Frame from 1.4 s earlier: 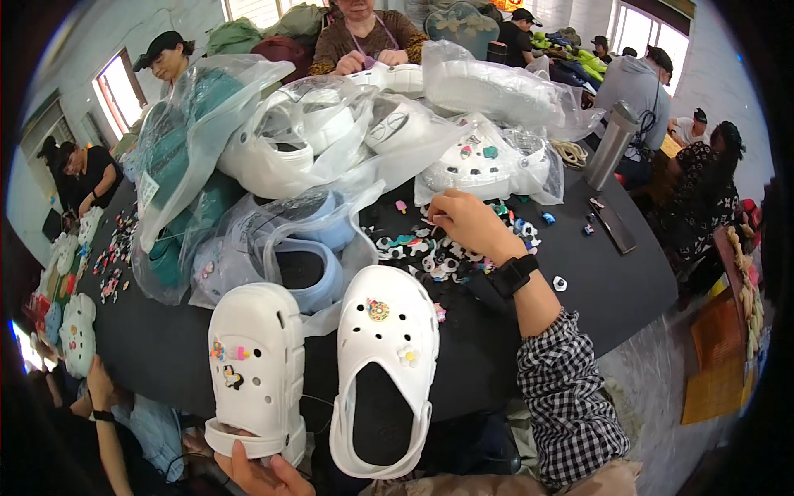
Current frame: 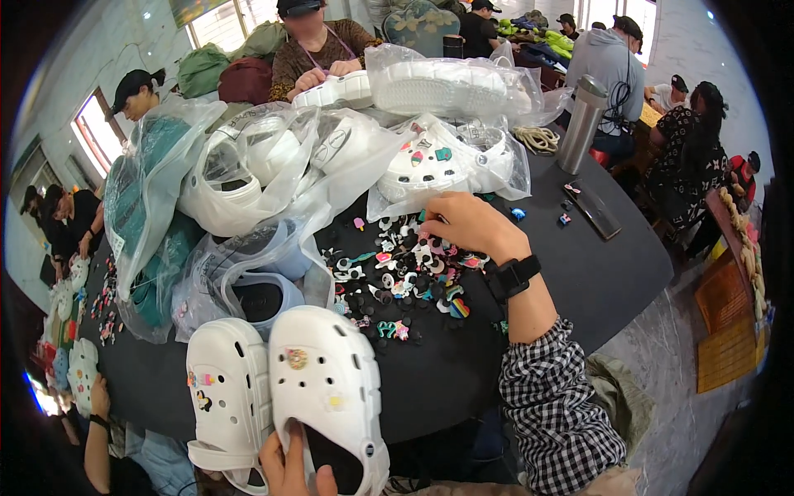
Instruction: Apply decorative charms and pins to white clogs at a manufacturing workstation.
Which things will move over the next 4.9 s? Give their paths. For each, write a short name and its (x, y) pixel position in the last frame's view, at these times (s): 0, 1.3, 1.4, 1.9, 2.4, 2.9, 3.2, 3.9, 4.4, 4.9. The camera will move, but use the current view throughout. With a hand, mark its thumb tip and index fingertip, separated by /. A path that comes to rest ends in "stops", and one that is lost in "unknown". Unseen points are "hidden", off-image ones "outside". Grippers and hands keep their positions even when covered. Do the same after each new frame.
white clog with donut and flower charms: (328, 397) (337, 400) (338, 400) (335, 398) (339, 401) (344, 396) (354, 393) (341, 396) (333, 394) (330, 387)
left hand: (324, 468)/(300, 435) (345, 464)/(313, 420) (347, 465)/(315, 421) (341, 456)/(317, 425) (351, 466)/(318, 426) (350, 458)/(322, 428) (364, 456)/(331, 426) (354, 455)/(320, 424) (345, 453)/(313, 422) (346, 453)/(309, 417)
right hand: (427, 231)/(435, 224) (397, 241)/(387, 227) (392, 238)/(385, 224) (403, 242)/(391, 238) (403, 246)/(394, 241) (403, 250)/(397, 241) (401, 267)/(395, 258) (394, 247)/(393, 241) (445, 251)/(443, 230) (392, 278)/(369, 251)

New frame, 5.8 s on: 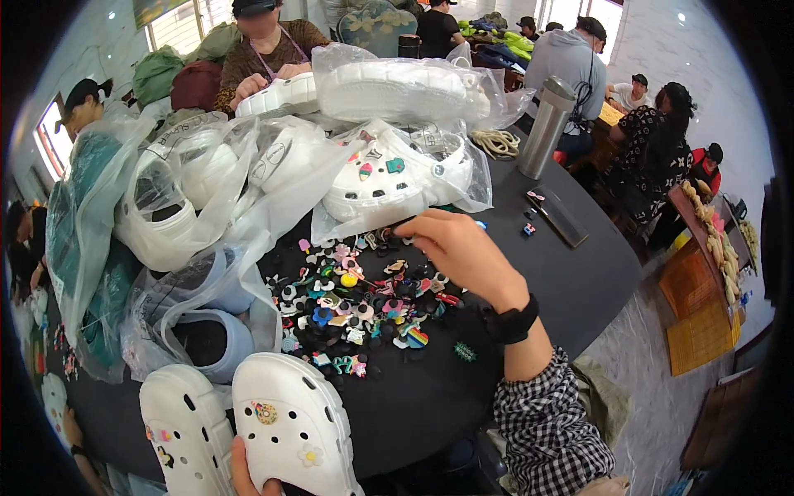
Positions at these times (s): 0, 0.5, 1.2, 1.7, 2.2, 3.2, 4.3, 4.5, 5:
white clog with donut and flower charms: (292, 428) (290, 425) (292, 425) (293, 427) (293, 430) (292, 435) (297, 439) (303, 435) (305, 446)
black-and-white shoe charm: hidden hidden hidden hidden hidden (379, 271) (375, 272) (386, 263) (373, 314)
left hand: outside/(276, 470) outside/(278, 475) outside/(274, 468) outside/(279, 472) outside/(279, 469) outside/(284, 480) outside/(286, 477) (336, 493)/(293, 466) (346, 492)/(304, 472)
right hand: (416, 243)/(404, 232) (454, 221)/(442, 216) (416, 249)/(421, 239) (370, 319)/(359, 302) (385, 277)/(389, 267) (385, 285)/(388, 270) (382, 267)/(377, 266) (389, 262)/(377, 259) (374, 311)/(359, 307)

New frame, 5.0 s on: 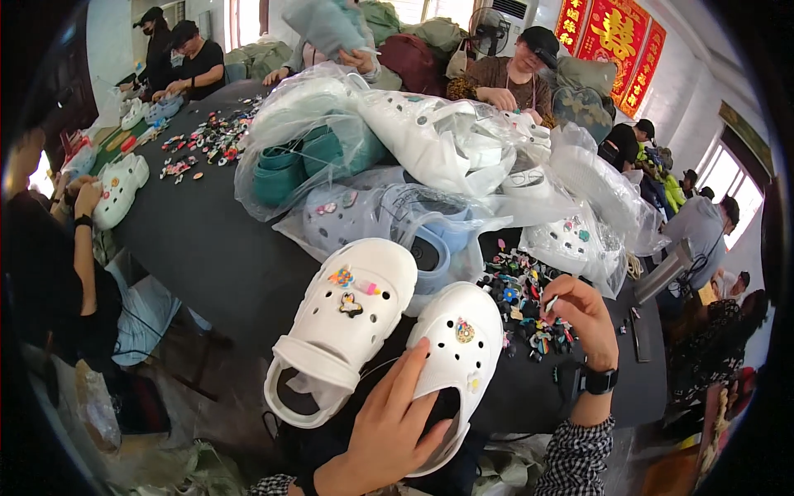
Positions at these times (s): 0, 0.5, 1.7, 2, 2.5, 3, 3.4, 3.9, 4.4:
white clog with donut and flower charms: (453, 366) (447, 369) (428, 381) (425, 379) (431, 381) (431, 384) (430, 385) (431, 385) (427, 392)
black-and-white shoe charm: (551, 304) (482, 314) (470, 322) (473, 327) (474, 366) (446, 382) (436, 391) (441, 382) (439, 383)
left hand: (445, 421)/(433, 386) (434, 422)/(428, 397) (431, 398)/(452, 382) (444, 397)/(445, 370) (427, 397)/(439, 380) (427, 402)/(436, 389) (428, 406)/(437, 391) stops
right hand: (554, 303)/(545, 295) (490, 321)/(493, 305) (470, 332)/(478, 317) (474, 336)/(481, 321) (481, 371)/(485, 359) (456, 387)/(459, 374) (448, 395)/(450, 385) (452, 387)/(458, 378) (448, 387)/(447, 296)

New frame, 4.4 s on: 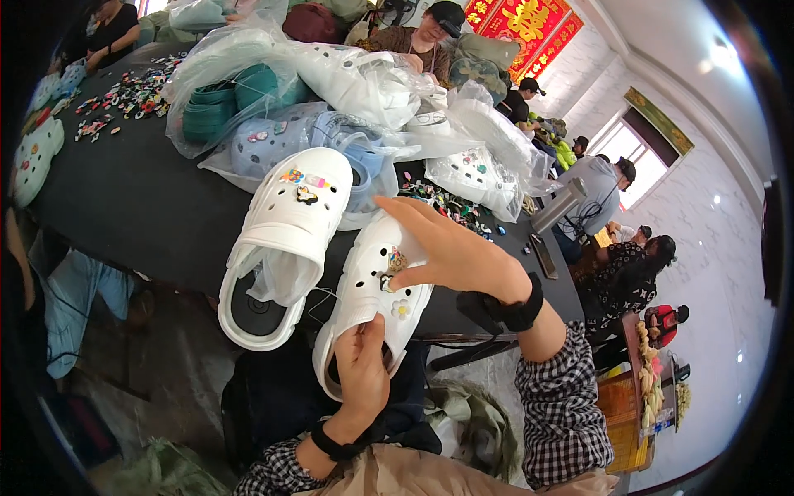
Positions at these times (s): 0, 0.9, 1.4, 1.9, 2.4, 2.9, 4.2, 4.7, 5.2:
white clog with donut and flower charms: (375, 298) (371, 300) (368, 298) (373, 299) (378, 300) (372, 301) (381, 291) (387, 270) (382, 281)
left hand: (378, 318)/(385, 301) (384, 330)/(378, 305) (387, 328)/(374, 299) (381, 325)/(374, 305) (382, 328)/(376, 306) (378, 326)/(376, 305) (374, 318)/(371, 295) (417, 326)/(399, 274) (276, 334)/(259, 279)
right hand: (394, 287)/(381, 201) (389, 287)/(377, 225) (383, 284)/(370, 224) (383, 284)/(374, 228) (392, 292)/(372, 226) (383, 287)/(358, 225) (434, 272)/(430, 238) (393, 324)/(413, 272) (393, 316)/(411, 269)

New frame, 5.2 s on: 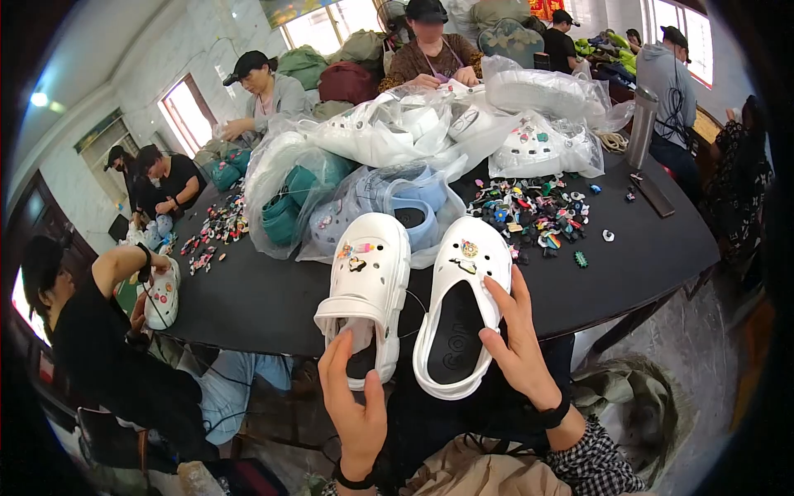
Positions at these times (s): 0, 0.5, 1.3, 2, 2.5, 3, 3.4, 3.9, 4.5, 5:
white clog with penguin and popsicle charms: (366, 293) (361, 290) (362, 291) (332, 305) (338, 312) (354, 302) (355, 304) (356, 303) (224, 305) (230, 306)
white clog with donut and flower charms: (462, 304) (435, 310) (443, 310) (421, 323) (420, 319) (430, 319) (430, 320) (428, 329) (280, 320) (275, 315)
left hand: (369, 374)/(345, 337) (413, 360)/(367, 319) (400, 336)/(379, 311) (368, 362)/(332, 344) (388, 358)/(344, 340) (401, 355)/(361, 327) (399, 352)/(362, 322) (384, 358)/(364, 326) (240, 331)/(224, 315) (250, 327)/(229, 313)
right hand: (482, 333)/(487, 283) (448, 336)/(451, 287) (495, 307)/(490, 275) (533, 264)/(527, 255) (454, 287)/(442, 243) (466, 300)/(454, 249) (488, 258)/(476, 228) (490, 221)/(484, 212) (504, 240)/(496, 220) (424, 226)/(417, 203)

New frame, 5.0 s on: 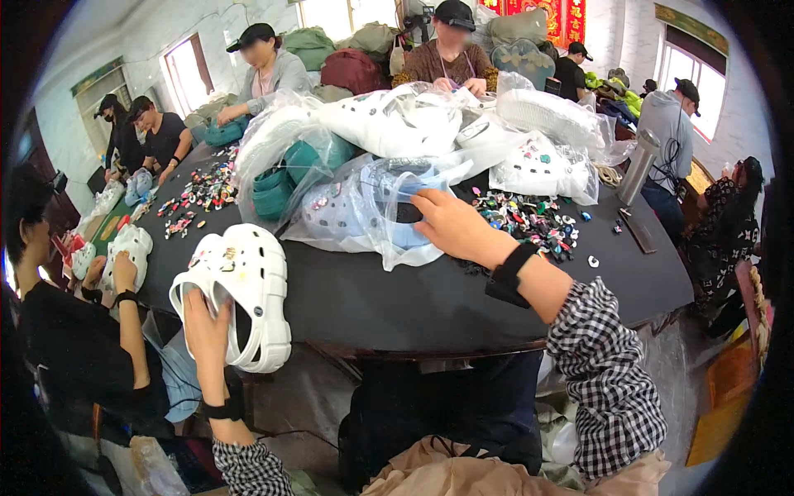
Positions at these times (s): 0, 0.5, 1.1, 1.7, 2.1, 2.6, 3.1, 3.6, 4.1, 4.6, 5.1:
white clog with penguin and popsicle charms: (202, 279) (194, 302) (179, 284) (191, 258) stops
white clog with donut and flower charms: (252, 295) (251, 291) (227, 268) (238, 265) stops
pair of light blue clogs: (372, 208) (368, 208) (367, 208) (365, 238) (394, 297) (426, 343) (459, 318) (461, 293) (511, 296) (406, 274) (374, 262)
clear plastic slipper bag: (375, 211) (370, 212) (366, 212) (367, 241) (397, 301) (430, 333) (390, 332) (388, 319) (260, 359) (221, 391) (269, 396)
left hand: (221, 305)/(200, 287) (256, 337)/(218, 321) (189, 287)/(184, 273) (191, 263)/(192, 251) (242, 317)/(237, 295) (315, 317)/(330, 313) (218, 339)/(237, 341) (257, 371)/(260, 357) (168, 394)/(169, 372) (148, 408)/(149, 384) (206, 412)/(225, 397)
right hand: (419, 225)/(415, 201) (398, 212)/(402, 177) (392, 198)/(394, 167) (368, 228)/(372, 213) (426, 303)/(419, 266) (489, 359)/(456, 359) (518, 331)/(501, 320) (516, 312)/(496, 300) (561, 308)/(548, 296) (444, 272)/(442, 245) (356, 373)/(290, 270)

